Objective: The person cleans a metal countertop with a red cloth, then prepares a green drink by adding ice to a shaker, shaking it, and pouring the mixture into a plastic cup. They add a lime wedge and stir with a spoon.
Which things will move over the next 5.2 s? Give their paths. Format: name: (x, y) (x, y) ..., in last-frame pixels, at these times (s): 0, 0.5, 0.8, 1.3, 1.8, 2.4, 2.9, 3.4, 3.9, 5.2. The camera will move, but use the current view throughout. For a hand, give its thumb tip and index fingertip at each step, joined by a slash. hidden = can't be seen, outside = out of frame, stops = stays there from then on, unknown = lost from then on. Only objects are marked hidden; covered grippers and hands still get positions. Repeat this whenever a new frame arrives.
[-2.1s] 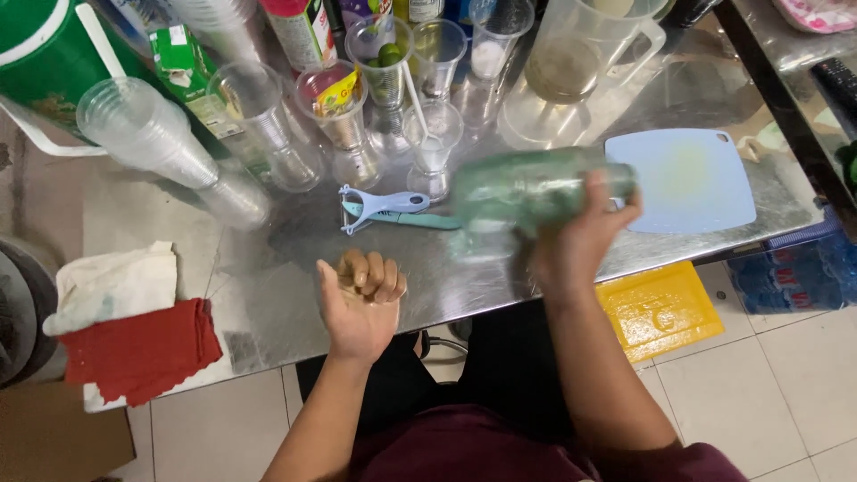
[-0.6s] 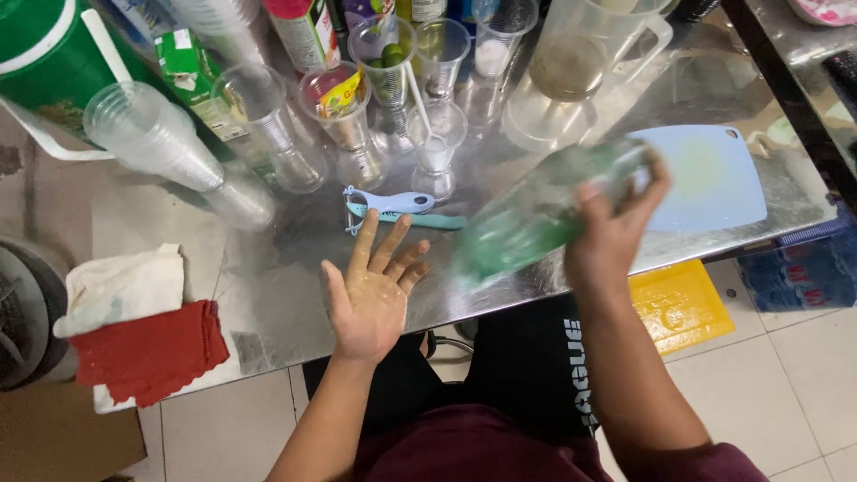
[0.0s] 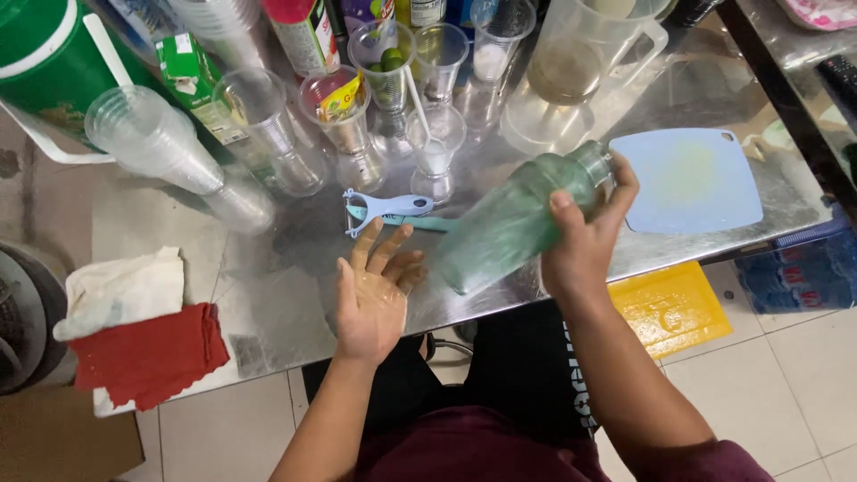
clear plastic shaker body: (493, 238) (552, 178) (560, 178) (533, 208) (562, 161) (555, 153) (571, 134) (549, 181) (543, 158) (445, 232)
clear domed shaker strainer lid: (560, 187) (651, 156) (665, 151) (617, 156) (591, 132) (580, 127) (589, 110) (567, 143) (569, 123) (526, 212)
small clear shaker cap: (596, 166) (703, 149) (710, 140) (663, 136) (612, 109) (597, 109) (602, 86) (578, 120) (586, 102) (566, 206)
left hand: (335, 260)/(377, 220) (340, 259)/(379, 226) (341, 260)/(379, 227) (342, 260)/(380, 228) (343, 258)/(380, 228) (350, 258)/(381, 230) (352, 259)/(381, 232) (356, 259)/(383, 234) (357, 259)/(383, 234) (426, 243)/(379, 201)
right hand: (562, 174)/(630, 151) (624, 157)/(705, 144) (632, 157)/(713, 137) (620, 153)/(684, 126) (550, 168)/(607, 92) (552, 158)/(596, 75) (556, 148)/(597, 67) (547, 182)/(570, 88) (543, 163)/(575, 78) (520, 211)/(580, 179)

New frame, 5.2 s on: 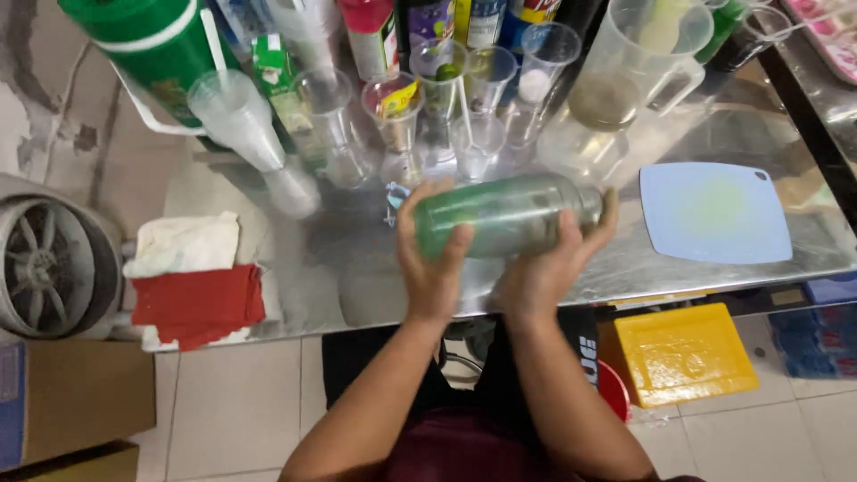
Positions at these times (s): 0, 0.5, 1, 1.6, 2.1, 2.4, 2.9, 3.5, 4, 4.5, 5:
clear plastic shaker body: (475, 221) (459, 226) (426, 213) (375, 232) (428, 241) (405, 205) (442, 227) (526, 201) (483, 190) (452, 181) (508, 177)
clear domed shaker strainer lid: (552, 210) (375, 233) (501, 185) (438, 211) (487, 185) (461, 148) (360, 214) (450, 218) (402, 194) (376, 206) (426, 203)
small clear shaker cap: (589, 208) (336, 233) (534, 175) (472, 205) (513, 163) (483, 126) (312, 212) (418, 225) (365, 196) (337, 217) (388, 214)
left hand: (459, 225)/(420, 188) (370, 237)/(350, 226) (366, 217)/(313, 236) (333, 236)/(344, 217) (414, 268)/(364, 250) (372, 245)/(365, 226) (346, 227)/(356, 195) (434, 212)/(443, 195) (384, 210)/(401, 186) (358, 209)/(376, 190) (399, 204)/(419, 190)
right hand: (546, 210)/(605, 188) (487, 248)/(543, 221) (507, 220)/(547, 178) (469, 239)/(509, 198) (491, 187)/(523, 157) (416, 219)/(509, 138) (496, 208)/(508, 158) (567, 191)/(584, 160) (512, 194)/(536, 162) (494, 203)/(517, 160) (572, 195)/(568, 147)

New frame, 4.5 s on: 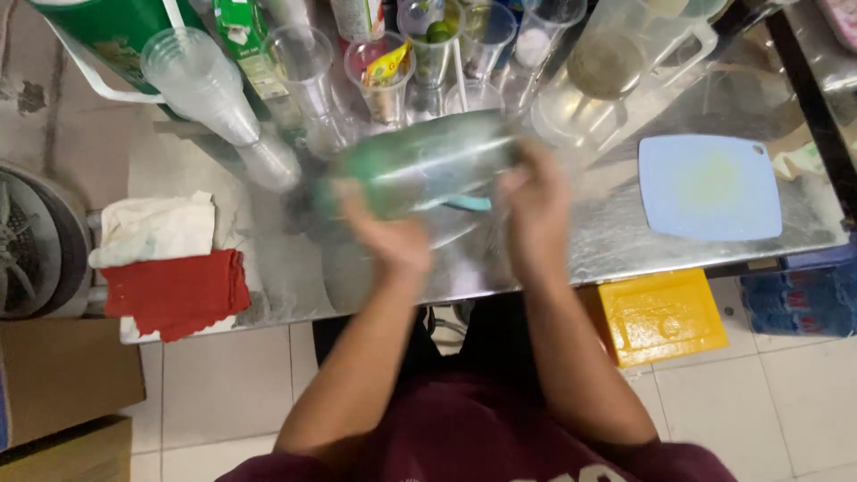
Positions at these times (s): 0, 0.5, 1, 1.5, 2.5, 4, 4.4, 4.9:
clear plastic shaker body: (453, 155) (514, 152) (533, 146) (406, 181) (422, 179) (395, 175) (475, 174) (523, 144)
clear domed shaker strainer lid: (371, 183) (425, 179) (449, 145) (490, 179) (346, 180) (336, 100) (474, 98) (426, 189)
small clear shaker cap: (329, 197) (384, 192) (407, 146) (527, 182) (308, 179) (310, 64) (474, 49) (386, 207)
left hand: (351, 186)/(369, 163) (395, 180)/(415, 162) (458, 181)/(378, 127) (420, 194)/(327, 176) (365, 170)/(294, 167) (278, 72)/(331, 42) (522, 150)/outside (419, 210)/(392, 187)
right hand: (501, 183)/(523, 132) (584, 174)/(580, 119) (590, 179)/(598, 140) (483, 198)/(538, 162) (442, 207)/(461, 168) (412, 245)/(410, 242) (476, 171)/(451, 180) (593, 87)/(575, 77)

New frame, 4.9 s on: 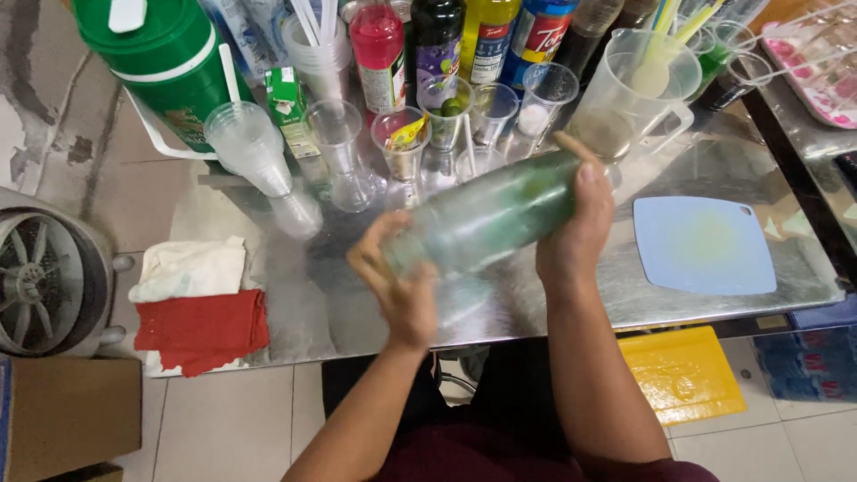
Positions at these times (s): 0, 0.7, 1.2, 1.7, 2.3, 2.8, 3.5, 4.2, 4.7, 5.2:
clear plastic shaker body: (520, 205) (470, 266) (442, 280) (486, 223) (484, 254) (522, 242) (525, 221) (474, 242) (501, 222) (466, 230)
clear domed shaker strainer lid: (435, 241) (458, 266) (395, 227) (431, 254) (489, 228) (547, 226) (604, 211) (545, 218) (579, 201) (535, 197)
small clear shaker cap: (399, 256) (449, 273) (429, 272) (408, 271) (492, 216) (567, 215) (646, 207) (577, 207) (615, 194) (569, 186)
left hand: (428, 258)/(405, 238) (480, 263)/(478, 252) (375, 180)/(396, 191) (450, 264)/(435, 240) (514, 284)/(419, 197) (527, 278)/(497, 191) (410, 220)/(413, 176) (402, 218)/(403, 157) (377, 215)/(386, 151) (424, 235)/(429, 196)
right hand: (578, 160)/(563, 152) (513, 219)/(472, 218) (441, 343)/(482, 297) (532, 179)/(507, 181) (524, 236)/(513, 206) (504, 258)/(598, 172) (609, 204)/(651, 201) (557, 198)/(596, 191) (588, 191)/(627, 189) (529, 203)/(578, 157)

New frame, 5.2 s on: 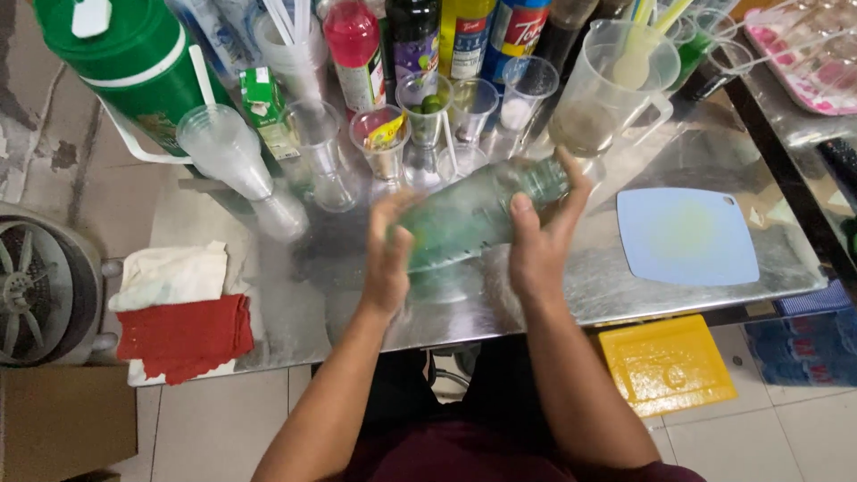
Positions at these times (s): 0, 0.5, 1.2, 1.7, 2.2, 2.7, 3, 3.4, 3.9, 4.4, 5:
clear plastic shaker body: (449, 225) (440, 258) (449, 266) stops
clear domed shaker strainer lid: (517, 190) (442, 240) (455, 249) (451, 250) (454, 250) (453, 248) (461, 235) (457, 248) (464, 250) (578, 175) (538, 201)
small clear shaker cap: (550, 178) (443, 226) (537, 149) (523, 215) (516, 206) (516, 206) (516, 206) (516, 206) (516, 206) (516, 206) hidden
left hand: (407, 231)/(413, 191) (476, 283)/(426, 205) (469, 302)/(442, 221) (469, 306)/(438, 230) (482, 296)/(453, 230) (461, 321)/(464, 254) (465, 312)/(460, 252) (463, 306)/(460, 238) (467, 316)/(461, 243) (466, 315)/(456, 241) (464, 319)/(453, 243)
right hand: (509, 197)/(558, 148) (414, 259)/(413, 195) (530, 179)/(541, 121) (511, 232)/(538, 172) (416, 288)/(444, 219) (445, 301)/(425, 234) (442, 281)/(440, 207) (445, 288)/(437, 211) (452, 302)/(469, 214) (566, 204)/(599, 133) (522, 227)/(526, 157)

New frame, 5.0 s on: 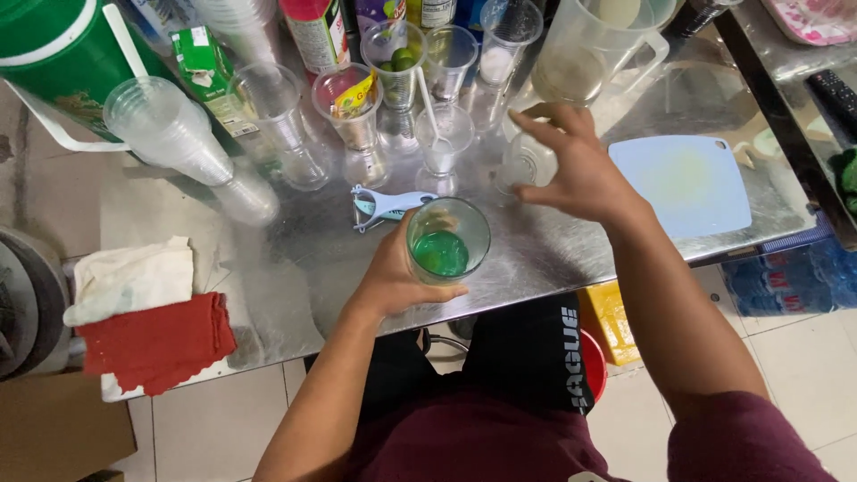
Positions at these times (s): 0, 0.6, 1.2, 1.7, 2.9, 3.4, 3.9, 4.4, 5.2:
clear plastic shaker body: (446, 242) (448, 245) (415, 271) (464, 283) (581, 199) (526, 208) (516, 136) (500, 136) (490, 120)
clear plastic cup: (443, 137) (443, 137) (443, 137) (443, 137) (443, 137) (443, 137) (439, 154) (436, 158) (429, 158)
white plastic spoon: (430, 111) (430, 111) (430, 111) (430, 111) (430, 111) (430, 111) (428, 128) (426, 130) (419, 116)
left hand: (462, 298)/(444, 218) (465, 292)/(433, 212) (458, 314)/(400, 241) (455, 323)/(425, 237) (470, 166)/(451, 108) (461, 164)/(452, 119) (457, 184)/(439, 124) (443, 186)/(434, 124) (447, 176)/(424, 117)
right hand: (516, 194)/(516, 116) (495, 201)/(518, 101) (443, 336)/(454, 241) (445, 341)/(468, 253) (543, 235)/(609, 145) (490, 230)/(505, 169) (508, 180)/(534, 95) (511, 181)/(511, 87) (515, 161)/(492, 63)

